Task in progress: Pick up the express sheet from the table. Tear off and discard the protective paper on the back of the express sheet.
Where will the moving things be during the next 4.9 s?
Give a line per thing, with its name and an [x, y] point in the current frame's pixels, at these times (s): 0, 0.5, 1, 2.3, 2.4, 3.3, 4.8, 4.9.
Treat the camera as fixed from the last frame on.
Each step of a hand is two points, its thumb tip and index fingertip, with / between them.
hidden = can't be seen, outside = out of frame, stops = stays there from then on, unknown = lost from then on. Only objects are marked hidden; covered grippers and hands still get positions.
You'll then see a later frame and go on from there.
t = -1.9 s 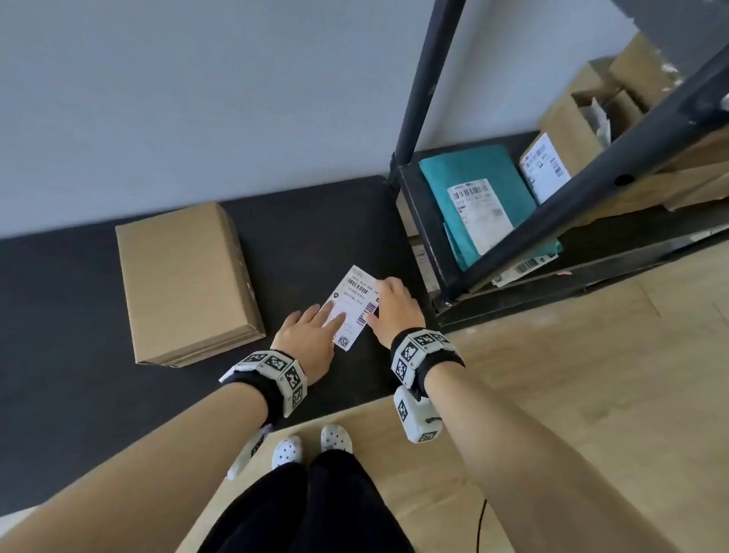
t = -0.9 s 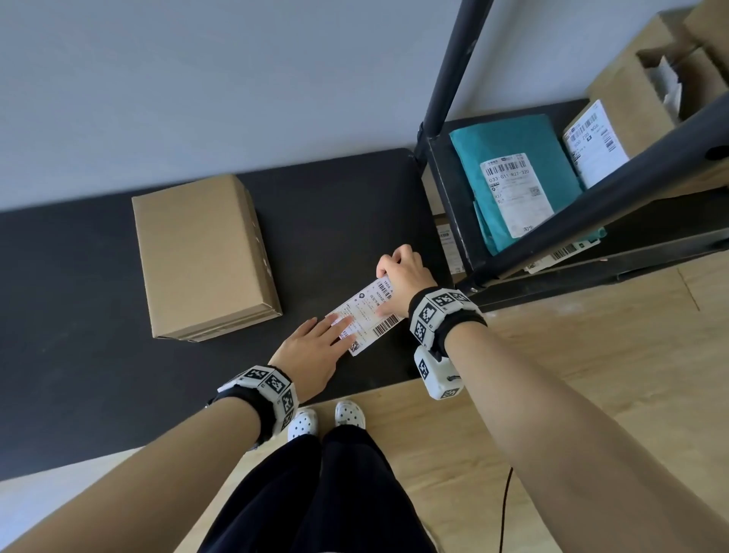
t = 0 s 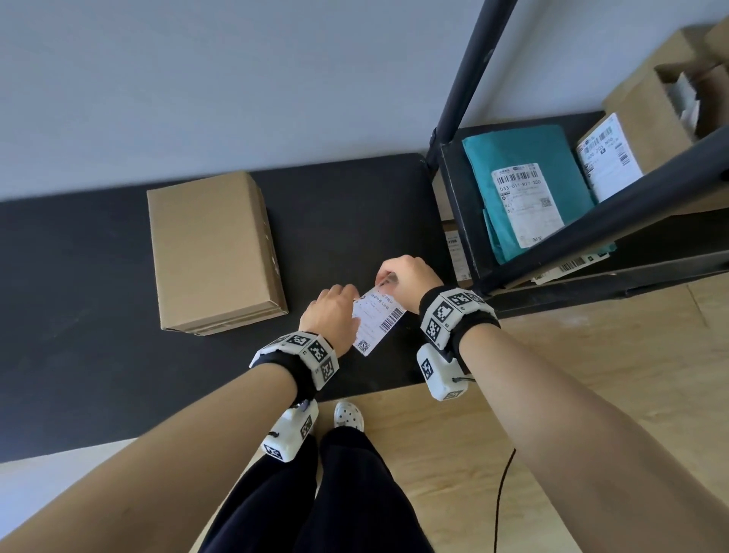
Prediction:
white printed shipping label: [377, 316] [328, 258] [203, 215] [144, 207] [143, 208] [146, 203] [137, 188] [115, 182]
blank white backing paper: hidden hidden hidden hidden hidden [59, 226] [53, 323] [53, 323]
left hand: [356, 313]/[356, 291] [313, 235]/[317, 237] [162, 188]/[171, 196] [89, 158]/[84, 171] [91, 157]/[86, 170] [31, 216]/[31, 222] [58, 257]/[62, 252] [74, 244]/[67, 234]
right hand: [377, 290]/[376, 285] [324, 206]/[318, 212] [198, 146]/[200, 140] [87, 166]/[105, 158] [88, 163]/[106, 157] [158, 162]/[163, 163] [160, 174]/[168, 173] [145, 168]/[155, 166]

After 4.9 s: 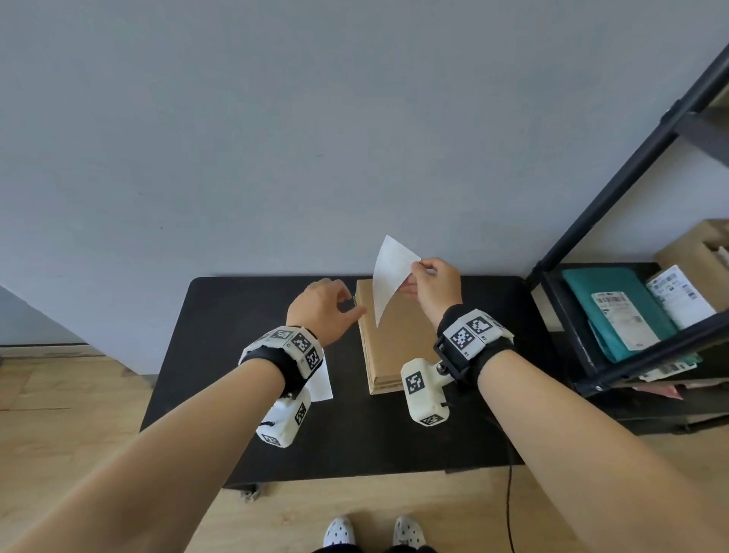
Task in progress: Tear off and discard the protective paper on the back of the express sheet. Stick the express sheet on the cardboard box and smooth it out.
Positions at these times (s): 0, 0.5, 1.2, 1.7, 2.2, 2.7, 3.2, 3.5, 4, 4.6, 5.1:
white printed shipping label: [391, 271] [390, 244] [396, 275] [398, 309] [401, 317] stops
left hand: [364, 304]/[347, 298] [378, 264]/[371, 261] [380, 293]/[379, 286] [385, 325]/[376, 310] [388, 330]/[378, 314] [387, 329]/[380, 315] [390, 351]/[378, 323] [392, 364]/[376, 319] stops
right hand: [416, 266]/[412, 265] [402, 232]/[398, 237] [414, 284]/[415, 284] [414, 314]/[417, 315] [414, 320]/[425, 312] [414, 322]/[426, 311] [419, 326]/[412, 308] [428, 354]/[417, 329] [402, 364]/[390, 341] [414, 324]/[408, 306] [392, 303]/[383, 287]

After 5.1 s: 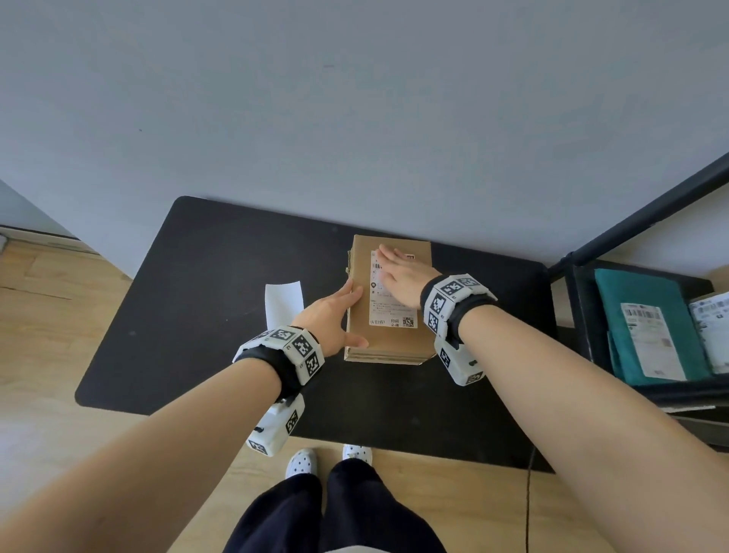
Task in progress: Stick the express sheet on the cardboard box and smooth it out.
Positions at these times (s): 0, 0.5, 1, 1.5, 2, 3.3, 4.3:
right hand: [386, 271]/[381, 250] [374, 303]/[368, 276] [382, 350]/[369, 315] [416, 353]/[411, 317] [413, 301]/[413, 273] [408, 286]/[407, 258] [366, 341]/[369, 305]

